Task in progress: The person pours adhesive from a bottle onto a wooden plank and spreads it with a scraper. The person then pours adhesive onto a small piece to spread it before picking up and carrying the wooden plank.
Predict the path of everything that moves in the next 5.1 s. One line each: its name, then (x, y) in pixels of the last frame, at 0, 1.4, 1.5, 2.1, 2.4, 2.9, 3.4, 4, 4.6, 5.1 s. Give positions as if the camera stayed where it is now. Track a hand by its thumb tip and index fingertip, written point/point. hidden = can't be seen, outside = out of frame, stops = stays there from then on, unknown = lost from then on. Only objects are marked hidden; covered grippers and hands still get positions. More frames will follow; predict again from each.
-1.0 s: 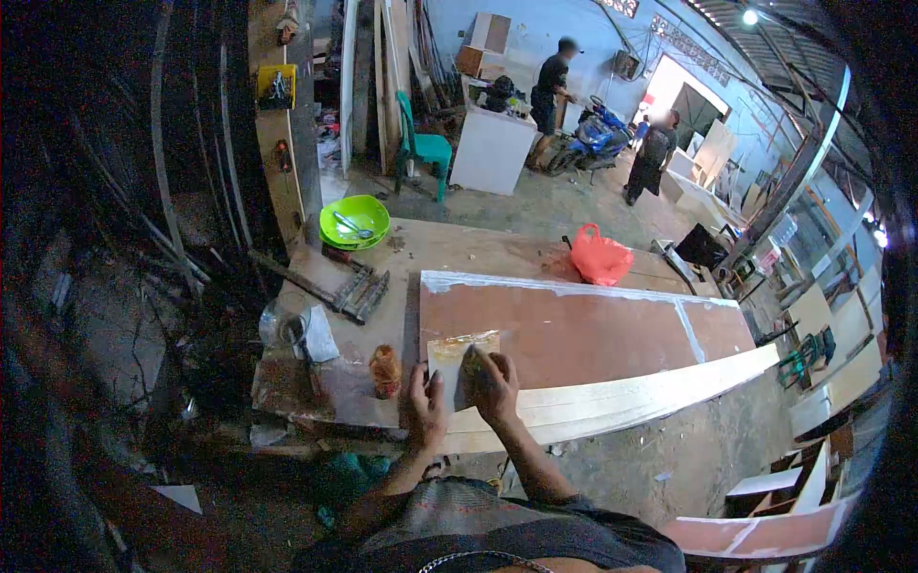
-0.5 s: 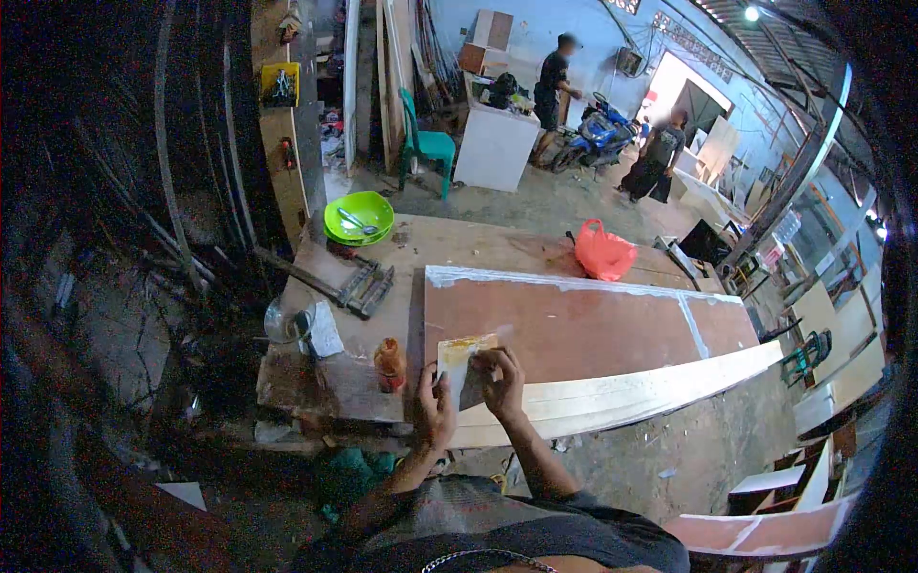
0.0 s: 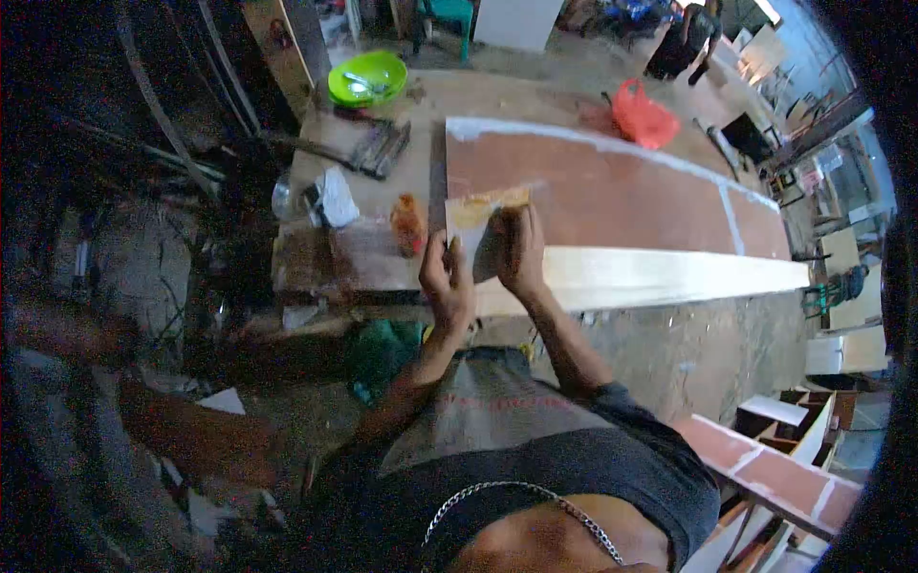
white square scraper sheet with glue-stained edge: (483, 229) (479, 222) (479, 222) (472, 204) (475, 203) (477, 217) (479, 209) (470, 195) (472, 201) (424, 206)
left hand: (457, 242)/(454, 231) (461, 242)/(453, 228) (459, 241)/(453, 226) (449, 228)/(446, 215) (454, 227)/(447, 214) (455, 223)/(452, 213) (453, 218)/(442, 207) (437, 209)/(425, 197) (442, 221)/(431, 206) (383, 222)/(374, 212)
right hand: (492, 238)/(504, 210) (485, 232)/(501, 212) (489, 228)/(501, 213) (484, 218)/(500, 196) (489, 213)/(496, 196) (480, 236)/(492, 213) (499, 211)/(503, 199) (496, 219)/(494, 220) (487, 201)/(490, 204) (580, 214)/(578, 223)

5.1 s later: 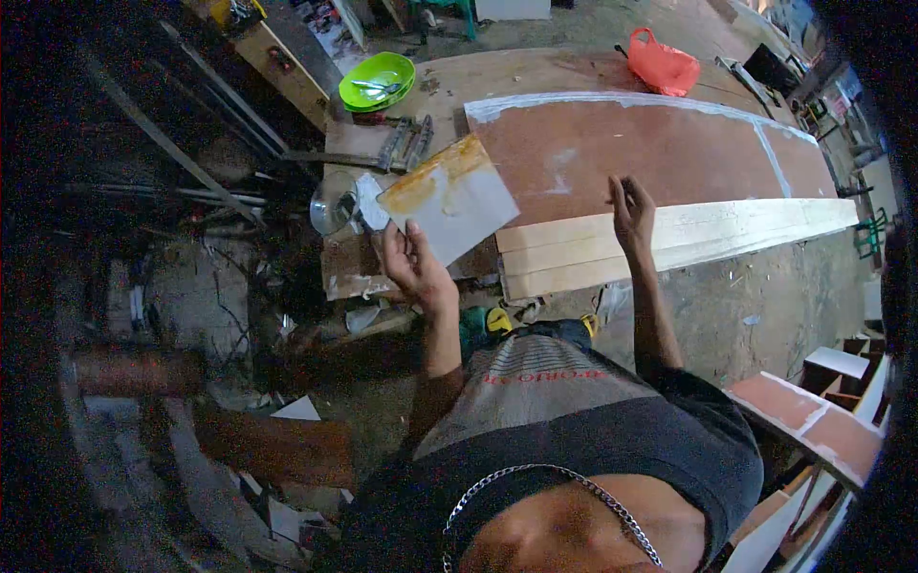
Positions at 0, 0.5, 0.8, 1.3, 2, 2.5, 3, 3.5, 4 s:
white square scraper sheet with glue-stained edge: (449, 199) (373, 211) (405, 175) (442, 190) (490, 184) hidden hidden hidden hidden
left hand: (411, 223)/(402, 214) (347, 241)/(340, 237) (400, 219)/(399, 215) (436, 237)/(443, 219) (635, 265)/(632, 240) (790, 325)/(795, 316) (815, 345)/(815, 343) (861, 315)/(862, 314) (850, 275)/(848, 274)
right hand: (611, 178)/(612, 188) (672, 324)/(686, 320) (632, 388)/(636, 389) (636, 352)/(642, 355) (678, 399)/(670, 408) (626, 453)/(627, 454) (704, 418)/(702, 420) (798, 393)/(797, 394) (837, 363)/(836, 365)

